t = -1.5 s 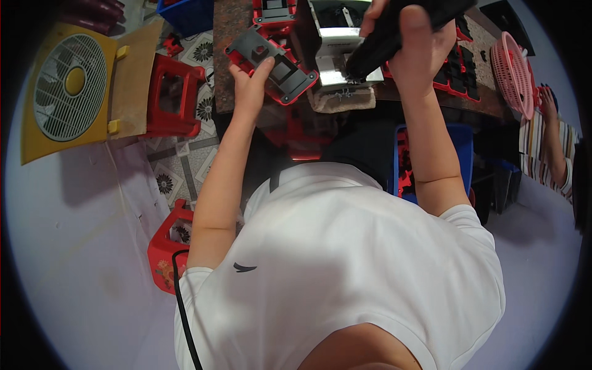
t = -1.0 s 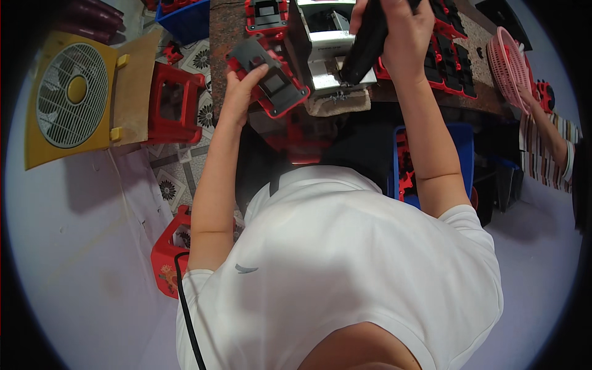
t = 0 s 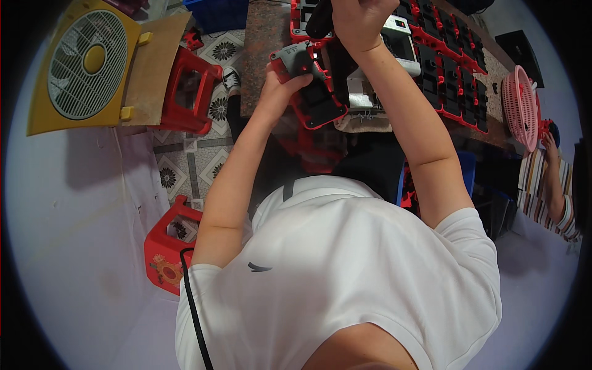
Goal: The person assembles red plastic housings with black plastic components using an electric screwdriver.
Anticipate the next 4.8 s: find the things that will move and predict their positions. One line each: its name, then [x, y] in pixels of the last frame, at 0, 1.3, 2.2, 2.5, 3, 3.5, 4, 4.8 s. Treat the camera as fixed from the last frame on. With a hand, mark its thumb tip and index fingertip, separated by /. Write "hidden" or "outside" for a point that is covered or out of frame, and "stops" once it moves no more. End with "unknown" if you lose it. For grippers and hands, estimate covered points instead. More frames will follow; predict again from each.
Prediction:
black electric screwdriver: [322, 16] [441, 78] [461, 101] [458, 112] [431, 86] [331, 25] [310, 11] [335, 3]
left hand: [310, 76]/[305, 61] [288, 58]/[286, 57] [287, 57]/[291, 57] [289, 57]/[291, 60] [289, 55]/[296, 61] [297, 57]/[301, 57] [300, 55]/[301, 54] [291, 56]/[290, 49]
right hand: outside [423, 75]/[428, 48] [456, 97]/[463, 69] [445, 114]/[463, 80] [454, 68]/[446, 51] outside outside outside

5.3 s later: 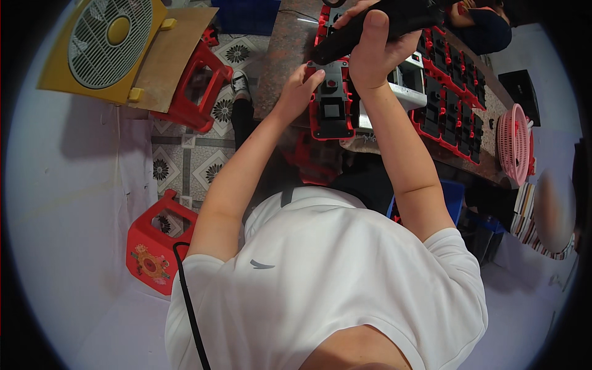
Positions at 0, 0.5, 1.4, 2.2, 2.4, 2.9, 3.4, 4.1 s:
black electric screwdriver: [365, 28] [356, 16] [382, 18] [407, 136] [390, 132] [440, 135] [500, 144] [481, 122]
red housing with black plate: [331, 100] [328, 91] [321, 96] [288, 97] [432, 157] hidden hidden hidden
red housing with black plate: [328, 22] [328, 22] [328, 22] [321, 21] [487, 62] hidden hidden hidden
left hand: [322, 71]/[323, 67] [319, 64]/[317, 64] [311, 67]/[312, 64] [290, 11]/[308, 18] [509, 85]/[494, 75] [457, 234]/[467, 223] [370, 5]/outside [415, 27]/[411, 10]
right hand: [399, 24]/[381, 3] outside outside [398, 143]/[416, 125] [379, 147]/[391, 123] [432, 144]/[441, 123] [509, 153]/[498, 123] [488, 124]/[477, 106]

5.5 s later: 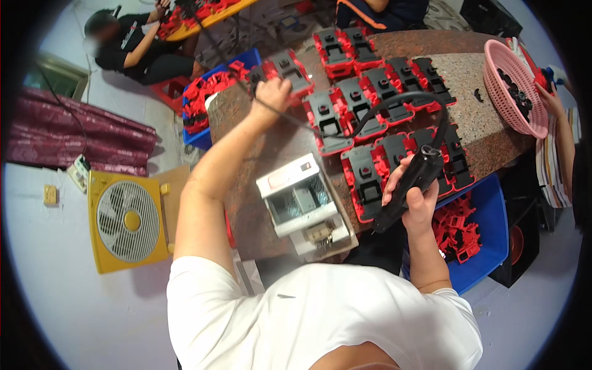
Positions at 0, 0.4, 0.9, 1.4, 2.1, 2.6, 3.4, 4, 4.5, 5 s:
black electric screwdriver: [407, 190] [414, 215] [406, 254] [347, 256] [321, 259] [309, 223] [288, 236] [256, 265] [244, 262] [300, 229]
red housing with black plate: [258, 81] [211, 210] [220, 213] [243, 216] [258, 218] [260, 219] [266, 222] stops
red housing with black plate: [289, 75] [234, 188] stops
left hand: [289, 99]/[287, 82] [243, 212]/[232, 194] [243, 221]/[231, 202] [282, 237]/[279, 227] [257, 212]/[233, 191] [254, 212]/[229, 196] [263, 216]/[245, 200] stops
right hand: [411, 192]/[403, 160] [426, 221]/[412, 176] [420, 265]/[406, 205] [350, 270]/[347, 200] [300, 266]/[311, 229] [290, 230]/[301, 196] [260, 218]/[273, 197] [240, 269]/[243, 234] [236, 269]/[229, 234] [281, 229]/[290, 200]

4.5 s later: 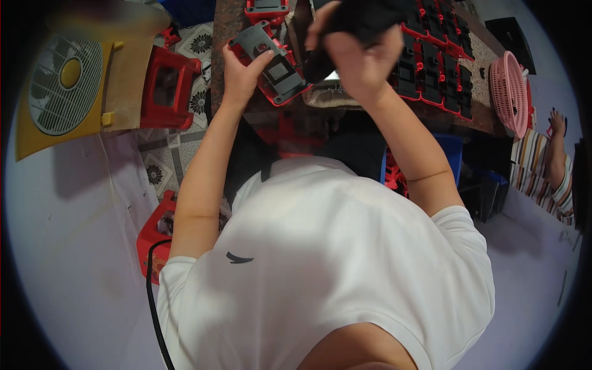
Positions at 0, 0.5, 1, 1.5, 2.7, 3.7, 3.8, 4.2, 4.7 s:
black electric screwdriver: [352, 28] [397, 40] [347, 43] [276, 36] outside outside [326, 2] [392, 39] [239, 3]
left hand: [266, 55]/[242, 40] [268, 53]/[244, 40] [272, 52]/[246, 37] [271, 52]/[242, 40] [275, 55]/[256, 39] stops
right hand: [336, 32]/outside [378, 29]/[395, 9] [308, 64]/[326, 14] [235, 57]/outside outside outside outside [375, 31]/[382, 8] outside

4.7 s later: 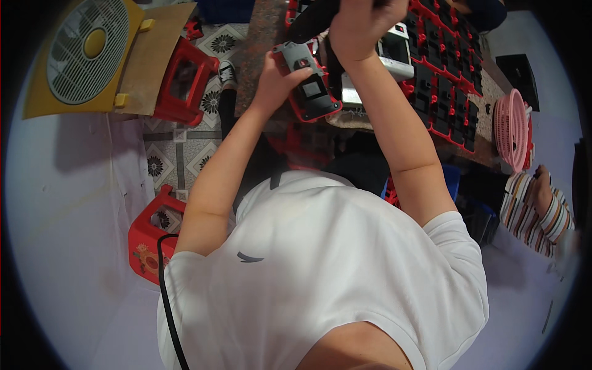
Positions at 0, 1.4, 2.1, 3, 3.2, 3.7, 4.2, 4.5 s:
black electric screwdriver: [316, 17] [465, 110] [441, 100] [444, 104] [409, 96] [402, 84] [368, 84] [436, 94]
red housing with black plate: [306, 80] [313, 45] stops
red housing with black plate: [296, 12] [292, 0] [258, 7] [294, 82] [293, 82] [291, 86] [293, 86] [292, 82]
left hand: [309, 70]/[287, 50] outside/[288, 2] [246, 10]/[257, 6] [280, 72]/[263, 66] [281, 71]/[265, 65] [283, 75]/[264, 65] [283, 76]/[264, 64] [283, 70]/[265, 61]
right hand: outside [463, 111]/[473, 83] [427, 98]/[442, 73] [441, 101]/[451, 73] [448, 66]/[442, 51] [407, 85]/[416, 43] [408, 66]/[406, 33] [460, 104]/[456, 66]

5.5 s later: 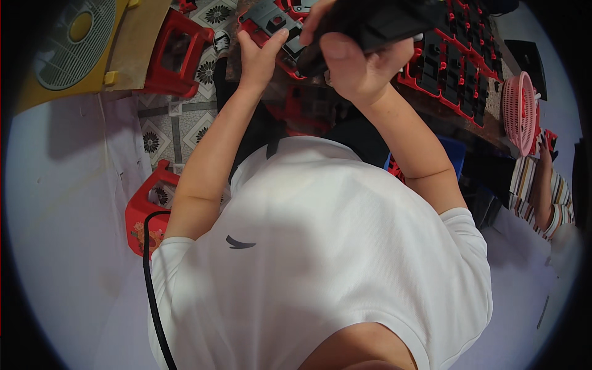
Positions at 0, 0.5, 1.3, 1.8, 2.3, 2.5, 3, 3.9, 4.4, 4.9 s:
black electric screwdriver: [365, 26] [451, 39] outside [383, 3] [421, 17] [441, 35] outside outside outside [419, 41]
red housing with black plate: [278, 35] [284, 42] [293, 52] [293, 52] [292, 53] [292, 53] [292, 52] [295, 52] stops
left hand: [285, 34]/[262, 23] [281, 33]/[261, 22] [290, 44]/[270, 29] [292, 46]/[270, 28] [293, 45]/[274, 30] [289, 44]/[271, 32] [290, 43]/[274, 30] [296, 45]/[278, 27] [295, 45]/[274, 29] [294, 51]/[288, 9]
right hand: [350, 13]/outside [455, 36]/[452, 2] outside outside outside [451, 34]/[445, 8] outside outside outside [432, 33]/[420, 14]

